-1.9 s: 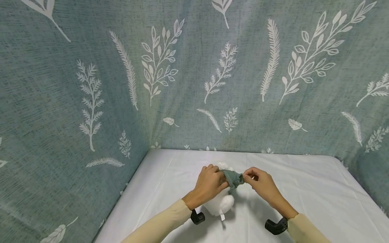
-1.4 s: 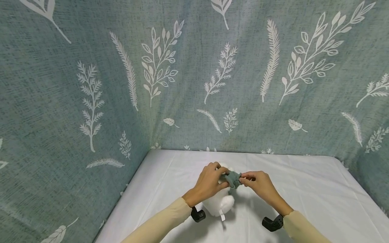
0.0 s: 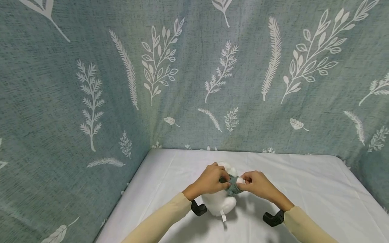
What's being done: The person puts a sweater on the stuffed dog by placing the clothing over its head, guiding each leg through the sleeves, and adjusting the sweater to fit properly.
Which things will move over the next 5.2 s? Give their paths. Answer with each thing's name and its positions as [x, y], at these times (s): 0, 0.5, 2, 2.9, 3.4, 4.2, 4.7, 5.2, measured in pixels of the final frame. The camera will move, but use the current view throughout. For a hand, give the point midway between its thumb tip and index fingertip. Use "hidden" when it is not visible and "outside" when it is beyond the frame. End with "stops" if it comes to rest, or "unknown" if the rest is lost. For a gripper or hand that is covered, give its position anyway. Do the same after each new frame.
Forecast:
white stuffed dog: [220, 196] [220, 198] [223, 196] stops
small green sweater: [232, 186] [228, 185] [233, 188] [234, 181] [229, 179] [225, 177] stops
left hand: [224, 183] [218, 185] [226, 180] [216, 184] [211, 183] [213, 180] [217, 184] [213, 178]
right hand: [236, 185] [234, 183] [238, 191] [246, 192] [231, 187] [222, 186] [220, 183] [217, 179]

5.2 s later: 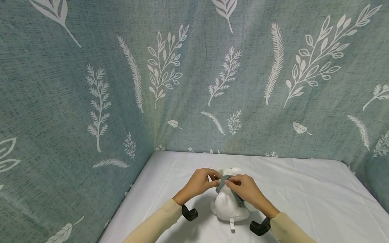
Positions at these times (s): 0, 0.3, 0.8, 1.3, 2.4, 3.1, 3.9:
left hand: [216, 180] [217, 185] [213, 182] [213, 188] [205, 177] [209, 183] [205, 179]
right hand: [220, 182] [217, 183] [220, 186] [218, 185] [223, 191] [213, 184] [225, 187]

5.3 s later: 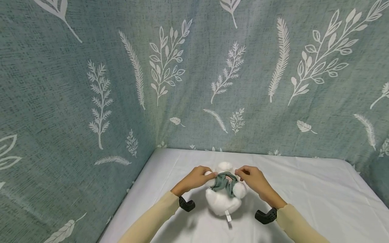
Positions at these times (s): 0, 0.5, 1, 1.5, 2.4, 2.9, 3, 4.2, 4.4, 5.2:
white stuffed dog: [224, 194] [224, 193] [223, 193] [228, 181] [235, 176] [236, 182] [236, 182] [237, 188] stops
small green sweater: [225, 184] [225, 183] [224, 183] [227, 183] [234, 190] [236, 197] [236, 198] [241, 197] stops
left hand: [212, 176] [207, 178] [210, 180] [216, 177] [222, 182] [223, 186] [224, 186] [238, 173] [240, 176] [235, 180]
right hand: [229, 172] [233, 184] [230, 184] [230, 180] [237, 182] [239, 185] [239, 186] [242, 189] stops

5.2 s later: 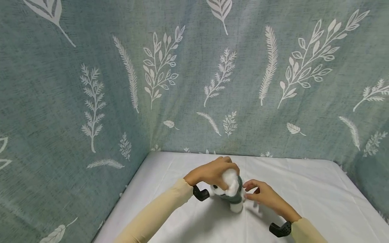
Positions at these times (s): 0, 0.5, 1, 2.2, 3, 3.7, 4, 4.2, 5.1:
white stuffed dog: [230, 187] [230, 189] [228, 188] [226, 194] stops
small green sweater: [235, 196] [235, 194] [233, 193] [227, 200] stops
left hand: [227, 181] [231, 174] [224, 174] [225, 181] [219, 182] stops
right hand: [237, 191] [238, 191] [240, 191] [233, 191] [244, 197] [237, 191] [237, 193] [232, 190] [240, 196]

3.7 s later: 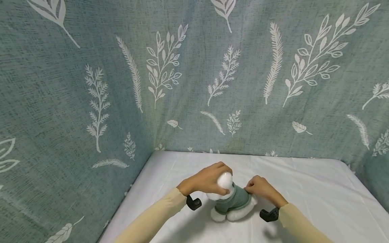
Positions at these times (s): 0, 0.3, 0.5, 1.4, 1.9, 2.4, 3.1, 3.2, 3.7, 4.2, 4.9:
left hand: [225, 183] [224, 184] [225, 184] [223, 183] [223, 182] [223, 182] [223, 182] [222, 181] [222, 172] [209, 175] [214, 181]
right hand: [241, 191] [242, 192] [237, 190] [244, 196] [244, 208] [246, 213] [240, 216] [242, 217] [239, 214] [230, 204] [224, 206]

